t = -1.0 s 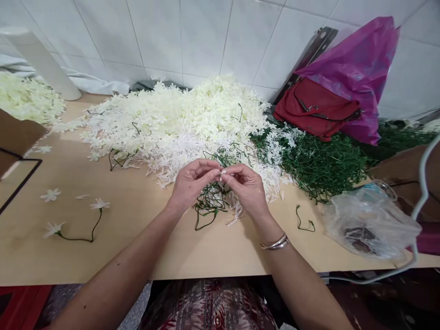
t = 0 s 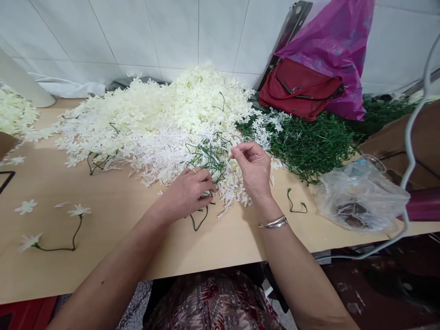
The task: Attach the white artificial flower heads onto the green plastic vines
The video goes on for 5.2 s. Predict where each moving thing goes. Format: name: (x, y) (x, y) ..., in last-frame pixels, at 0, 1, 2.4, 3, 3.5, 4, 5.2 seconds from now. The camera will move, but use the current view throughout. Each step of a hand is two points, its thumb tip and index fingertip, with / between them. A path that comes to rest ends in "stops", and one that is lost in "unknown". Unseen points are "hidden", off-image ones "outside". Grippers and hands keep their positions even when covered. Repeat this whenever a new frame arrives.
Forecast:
green plastic vine: hidden (190, 176) (201, 183) (200, 186) (202, 190) (196, 191) (189, 196)
white flower head: (232, 151) (220, 158) (217, 168) (214, 171) (214, 171) (214, 168) hidden
left hand: (212, 194)/(213, 194) (193, 155)/(181, 160) (209, 173)/(212, 176) (211, 174)/(214, 180) (213, 175)/(215, 181) (210, 171)/(213, 176) (204, 163)/(205, 153)
right hand: (232, 148)/(236, 150) (217, 162)/(221, 163) (216, 169)/(217, 170) (213, 170)/(217, 176) (214, 171)/(218, 174) (216, 167)/(216, 166) (227, 194)/(226, 196)

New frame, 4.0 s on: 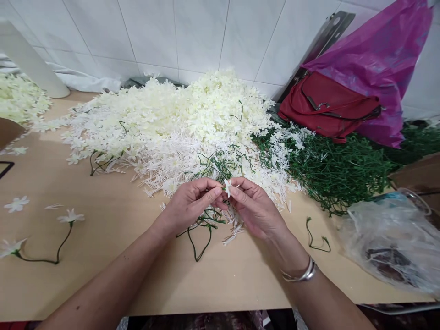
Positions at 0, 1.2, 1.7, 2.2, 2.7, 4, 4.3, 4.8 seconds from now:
green plastic vine: (203, 213) (195, 219) (194, 213) (204, 208) (207, 213) (192, 215) (190, 210) (196, 214)
white flower head: (228, 187) hidden hidden hidden hidden (206, 213) (206, 208) (207, 212)
white flower head: hidden (223, 175) (211, 175) (220, 185) (228, 186) (219, 180) (211, 171) (221, 181)
left hand: (222, 190)/(225, 196) (217, 180)/(218, 167) (206, 176)/(205, 158) (223, 190)/(224, 190) (225, 194)/(229, 193) (216, 182)/(214, 181) (211, 175)/(208, 167) (220, 183)/(218, 181)
right hand: (230, 188)/(229, 184) (239, 218)/(237, 221) (241, 195)/(245, 200) (230, 194)/(235, 197) (243, 187)/(239, 182) (225, 180)/(227, 177) (224, 183)/(217, 180) (226, 182)/(226, 192)

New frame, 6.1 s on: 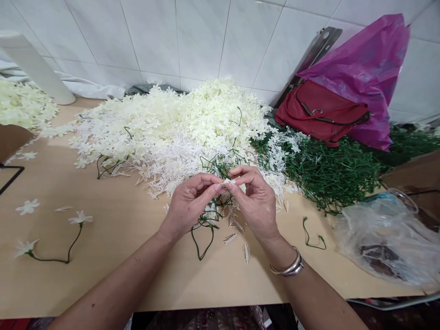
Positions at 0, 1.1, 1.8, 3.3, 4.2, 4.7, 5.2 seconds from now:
green plastic vine: (205, 211) (208, 210) (212, 195) (214, 202) (213, 203) (34, 188) (22, 201)
white flower head: (210, 210) (212, 209) hidden hidden hidden (49, 195) (8, 221)
white flower head: (228, 183) (227, 184) (234, 184) (230, 186) (228, 191) (37, 200) (17, 219)
left hand: (222, 185)/(224, 185) (218, 187)/(225, 180) (215, 181)/(220, 183) (222, 190)/(222, 193) (221, 192)/(223, 195) (122, 149)/(146, 145) (207, 183)/(210, 184)
right hand: (228, 183)/(232, 187) (226, 183)/(230, 183) (232, 180)/(232, 179) (226, 185)/(228, 183) (225, 193)/(228, 190) (239, 174)/(232, 175) (229, 181)/(226, 183)

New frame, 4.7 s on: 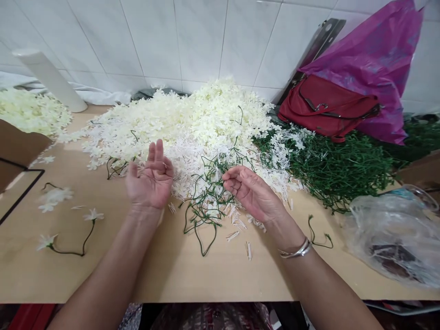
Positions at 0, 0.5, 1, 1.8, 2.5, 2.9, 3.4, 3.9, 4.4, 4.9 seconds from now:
green plastic vine: (51, 186) (39, 198) stops
green plastic vine: hidden (201, 184) (199, 177) (187, 164) (198, 197) (195, 201) (188, 198) (189, 195) (193, 199) (196, 199)
white flower head: (64, 193) (31, 215) hidden hidden hidden hidden hidden hidden hidden hidden
white flower head: (54, 197) (34, 212) stops
white flower head: hidden hidden hidden hidden (224, 182) (221, 184) (212, 171) (212, 173) (220, 182) (219, 181)
left hand: (128, 151)/(149, 146) (208, 181)/(211, 182) (198, 171)/(205, 168) (190, 162)/(197, 160) (221, 185)/(221, 182) (221, 184)/(219, 184) (211, 175)/(208, 171) (213, 176)/(209, 174) (218, 182)/(217, 181) (221, 182)/(218, 183)
right hand: (238, 172)/(231, 172) (230, 179)/(226, 181) (275, 159)/(273, 158) (224, 203)/(225, 206) (225, 182)/(227, 183) (224, 185)/(223, 191) (224, 197)/(222, 203) (231, 177)/(235, 167) (229, 183)/(227, 188) (228, 185)/(216, 184)

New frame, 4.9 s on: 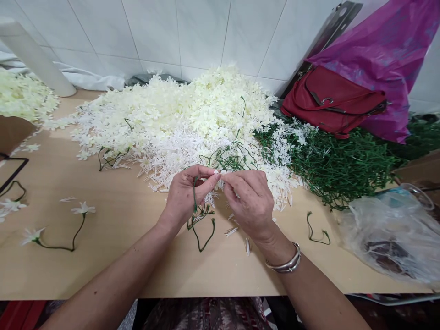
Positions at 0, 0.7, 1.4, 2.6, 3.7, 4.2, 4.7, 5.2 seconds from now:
green plastic vine: (195, 194) (201, 197) (182, 179) (204, 180) (205, 191) (206, 191) stops
white flower head: (219, 175) (225, 175) (232, 174) (235, 174) (230, 182) (228, 181) (230, 181) (226, 182)
left hand: (221, 177)/(218, 178) (217, 178)/(220, 178) (178, 147)/(203, 153) (215, 173)/(220, 180) (220, 181)/(222, 189) stops
right hand: (228, 180)/(217, 179) (226, 176)/(227, 180) (230, 172)/(233, 173) (234, 175)/(235, 174) (227, 181)/(230, 184) (224, 181)/(226, 184) (229, 182)/(230, 180) (224, 184)/(229, 185)

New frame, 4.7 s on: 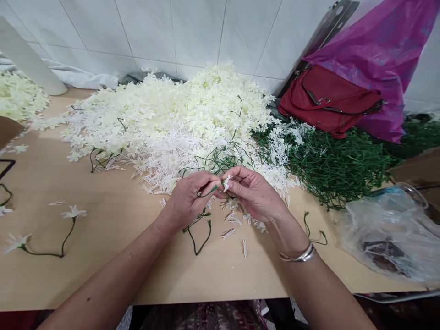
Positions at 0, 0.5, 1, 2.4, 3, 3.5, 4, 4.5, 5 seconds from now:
green plastic vine: (206, 192) (204, 191) (205, 190) (195, 207) (189, 200) (196, 195) (198, 195) (200, 202) (200, 202)
white flower head: (227, 182) (223, 184) (222, 187) (198, 236) (202, 209) (205, 208) (210, 204) (216, 213) (214, 213)
white flower head: hidden hidden hidden (215, 180) (209, 174) (209, 174) (212, 173) (221, 179) (219, 183)
left hand: (219, 183)/(223, 192) (218, 184)/(220, 190) (220, 186)/(220, 196) (219, 181)/(226, 183) (211, 175)/(205, 174) (207, 172)/(205, 175) (209, 173)/(209, 173) (218, 180)/(219, 180) (217, 182)/(218, 183)
right hand: (225, 184)/(227, 182) (221, 186)/(226, 187) (219, 189)/(225, 190) (222, 186)/(215, 191) (215, 197)/(212, 201) (228, 181)/(224, 187) (226, 181)/(231, 198) (223, 190)/(228, 206) (219, 191)/(221, 209)

